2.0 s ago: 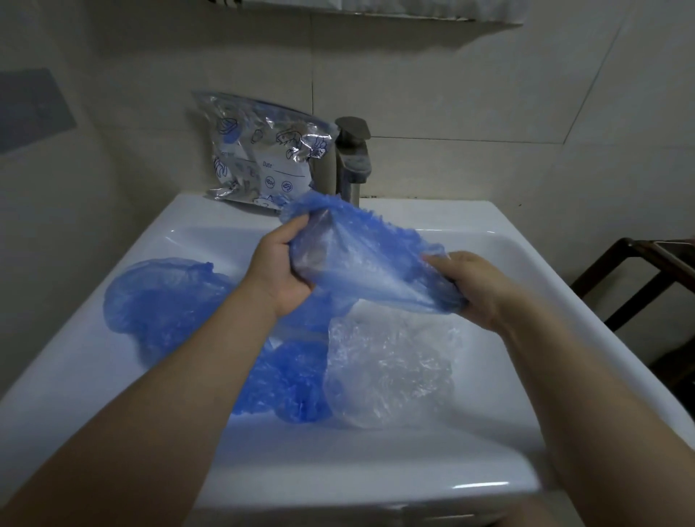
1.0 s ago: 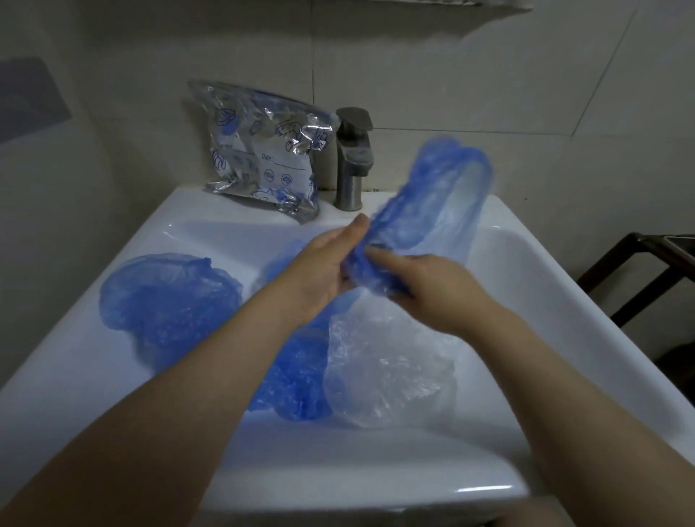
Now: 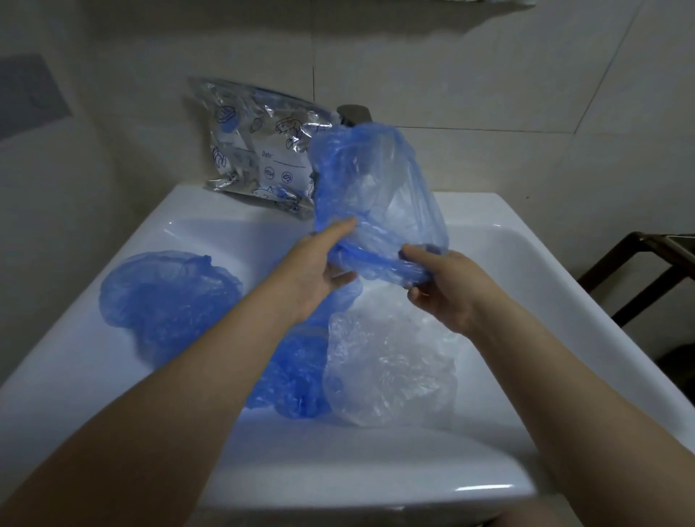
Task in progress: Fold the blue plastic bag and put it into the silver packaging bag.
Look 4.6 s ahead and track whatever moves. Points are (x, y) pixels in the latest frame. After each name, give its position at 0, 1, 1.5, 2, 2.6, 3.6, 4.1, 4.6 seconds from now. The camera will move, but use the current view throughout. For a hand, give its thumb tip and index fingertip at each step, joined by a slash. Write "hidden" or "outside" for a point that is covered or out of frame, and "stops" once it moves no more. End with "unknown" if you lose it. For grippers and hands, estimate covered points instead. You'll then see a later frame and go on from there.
blue plastic bag: (375, 204) (382, 173) (386, 203) (387, 202) (388, 279) (391, 275) (388, 266) (393, 265)
left hand: (355, 223)/(361, 226) (353, 237)/(360, 235) (356, 251)/(357, 251) (349, 243)/(340, 243) (356, 252)/(354, 232) (345, 241)/(368, 247) (356, 258)/(360, 228) (351, 244)/(360, 229)
right hand: (398, 250)/(399, 253) (412, 234)/(390, 237) (420, 250)/(414, 245) (456, 237)/(422, 252) (419, 254)/(415, 239) (449, 255)/(430, 257) (416, 257)/(417, 249) (432, 253)/(424, 257)

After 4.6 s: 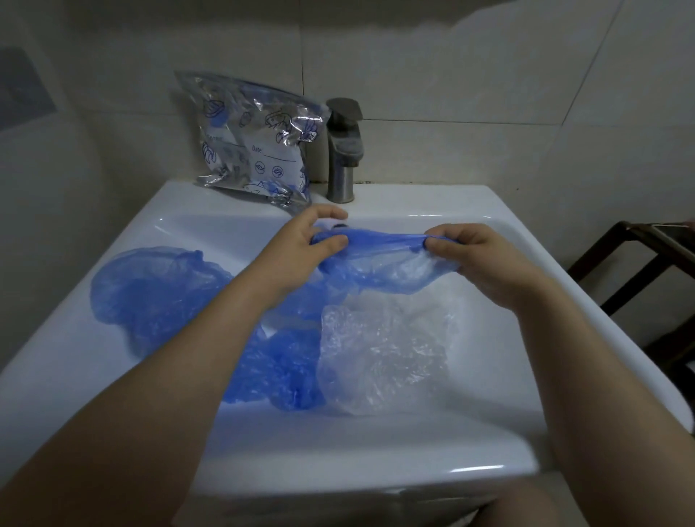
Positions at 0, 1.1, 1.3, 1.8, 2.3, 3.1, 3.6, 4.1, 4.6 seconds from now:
blue plastic bag: (384, 256) (387, 247) (389, 248) (387, 247) (389, 247) (382, 255) (383, 253) (361, 233) (347, 245)
left hand: (343, 236)/(351, 221) (346, 227)/(367, 213) (351, 240)/(358, 237) (349, 247)/(350, 234) (341, 238)/(366, 236) (366, 262)/(362, 246) (346, 252)/(350, 244) (304, 205)/(302, 191) (319, 197)/(323, 208)
right hand: (423, 243)/(415, 248) (418, 245)/(429, 239) (422, 249)/(427, 239) (426, 242)/(427, 245) (439, 240)/(428, 234) (412, 260)/(417, 256) (420, 257)/(420, 263) (412, 255)/(413, 255) (382, 272)/(377, 273)

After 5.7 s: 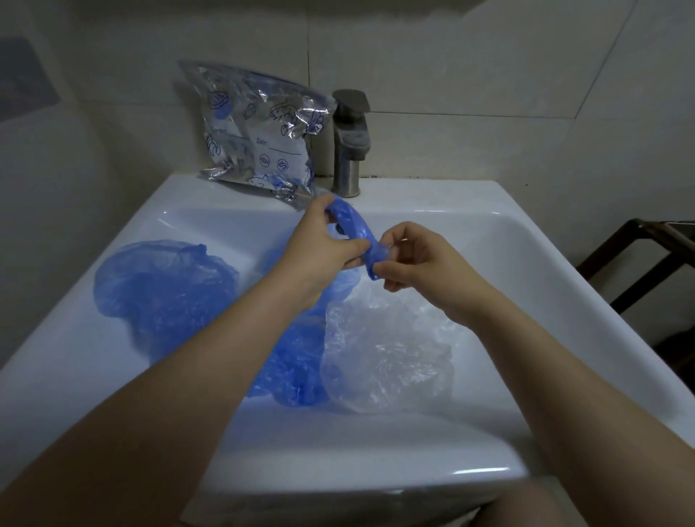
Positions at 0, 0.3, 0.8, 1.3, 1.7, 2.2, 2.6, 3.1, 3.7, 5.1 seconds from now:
blue plastic bag: (357, 233) (363, 236) (357, 244) (353, 252) (370, 249) (373, 253) (366, 239) (367, 241) (370, 235) (361, 212)
left hand: (366, 241)/(337, 191) (388, 258)/(351, 199) (364, 246)/(354, 231) (355, 242)/(352, 229) (365, 257)/(370, 224) (369, 262)/(377, 233) (360, 252)/(374, 229) (366, 246)/(373, 247) (367, 240)/(381, 237) (361, 227)/(361, 205)
right hand: (372, 266)/(375, 252) (369, 277)/(383, 261) (373, 264)/(366, 256) (368, 278)/(366, 279) (379, 271)/(376, 272) (380, 262)/(379, 257) (361, 261)/(356, 256) (368, 252)/(374, 264) (367, 264)/(366, 240) (360, 193)/(347, 204)

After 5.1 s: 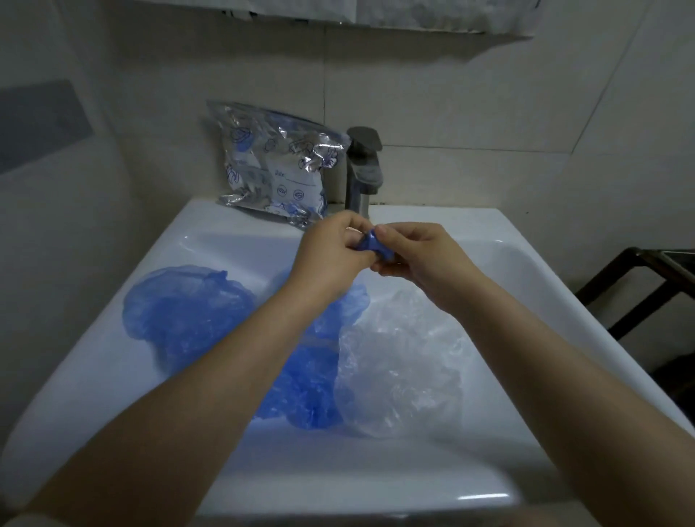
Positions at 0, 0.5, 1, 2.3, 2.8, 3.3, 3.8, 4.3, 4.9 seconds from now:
blue plastic bag: (375, 243) (329, 124) (298, 114) hidden hidden hidden hidden hidden hidden
blue plastic bag: (331, 306) (331, 306) (331, 306) (331, 306) (331, 306) (392, 252) (387, 293) (368, 296) (382, 278)
left hand: (374, 257)/(375, 238) (304, 151)/(308, 110) (288, 130)/(288, 129) (282, 152)/(277, 98) (311, 175)/(317, 150) (404, 247)/(367, 199) (378, 249)/(391, 248) (390, 286)/(378, 294) (342, 234)/(342, 221)
right hand: (374, 227)/(362, 236) (326, 121)/(330, 119) (293, 105)/(296, 99) (290, 154)/(275, 113) (341, 301)/(336, 299) (422, 250)/(429, 235) (388, 306)/(410, 304) (379, 302)/(373, 269) (425, 276)/(404, 268)

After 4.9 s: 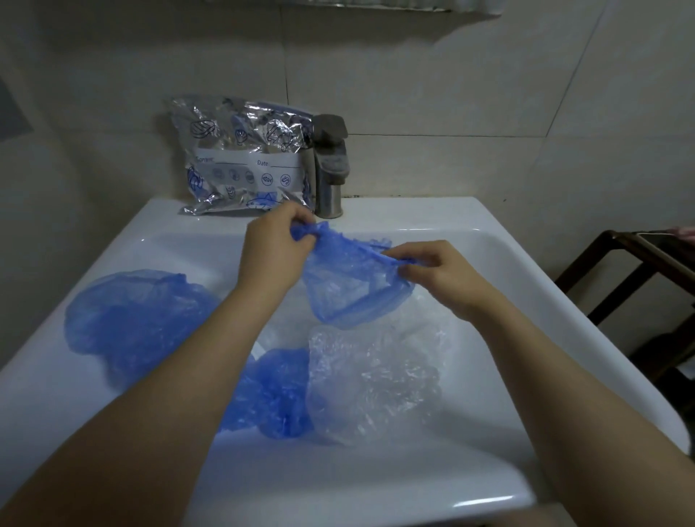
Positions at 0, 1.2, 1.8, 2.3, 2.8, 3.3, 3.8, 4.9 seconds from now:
blue plastic bag: (352, 274) (358, 248) (384, 251) (371, 224) (356, 232) (369, 228) (375, 220) (389, 212)
left hand: (308, 228)/(309, 214) (290, 207)/(315, 213) (310, 259)/(321, 245) (352, 216)/(373, 228) (333, 222)/(350, 208) (368, 261)/(373, 256) (350, 238)/(365, 227) (353, 235)/(364, 220)
right hand: (398, 269)/(376, 262) (431, 219)/(414, 219) (441, 211)/(427, 218) (356, 270)/(337, 255) (387, 230)/(399, 240) (395, 237)/(388, 235) (405, 236)/(395, 237) (427, 221)/(424, 216)

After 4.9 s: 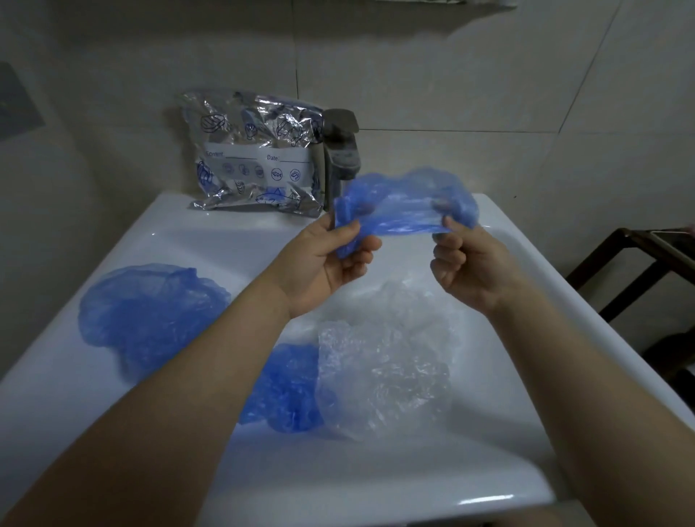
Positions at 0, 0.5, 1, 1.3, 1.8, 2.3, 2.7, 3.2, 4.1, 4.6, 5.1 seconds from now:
blue plastic bag: (404, 206) (390, 298) (392, 260) (390, 265) (387, 259) (385, 261) (387, 251) (391, 260) (385, 261) (382, 254) (390, 260)
left hand: (364, 230)/(376, 215) (362, 244)/(337, 272) (357, 247)/(361, 220) (353, 244)/(357, 213) (343, 237)/(349, 211) (351, 239)/(364, 217) (358, 244)/(358, 209) (354, 244)/(366, 225) (350, 255)/(353, 238) (347, 234)/(356, 227) (350, 250)/(356, 250)
right hand: (440, 216)/(437, 212) (420, 232)/(409, 273) (428, 229)/(423, 213) (425, 241)/(414, 235) (430, 234)/(420, 220) (415, 238)/(409, 244) (425, 236)/(420, 233) (429, 240)/(424, 246) (418, 253)/(415, 253) (423, 250)/(427, 260) (430, 234)/(426, 226)

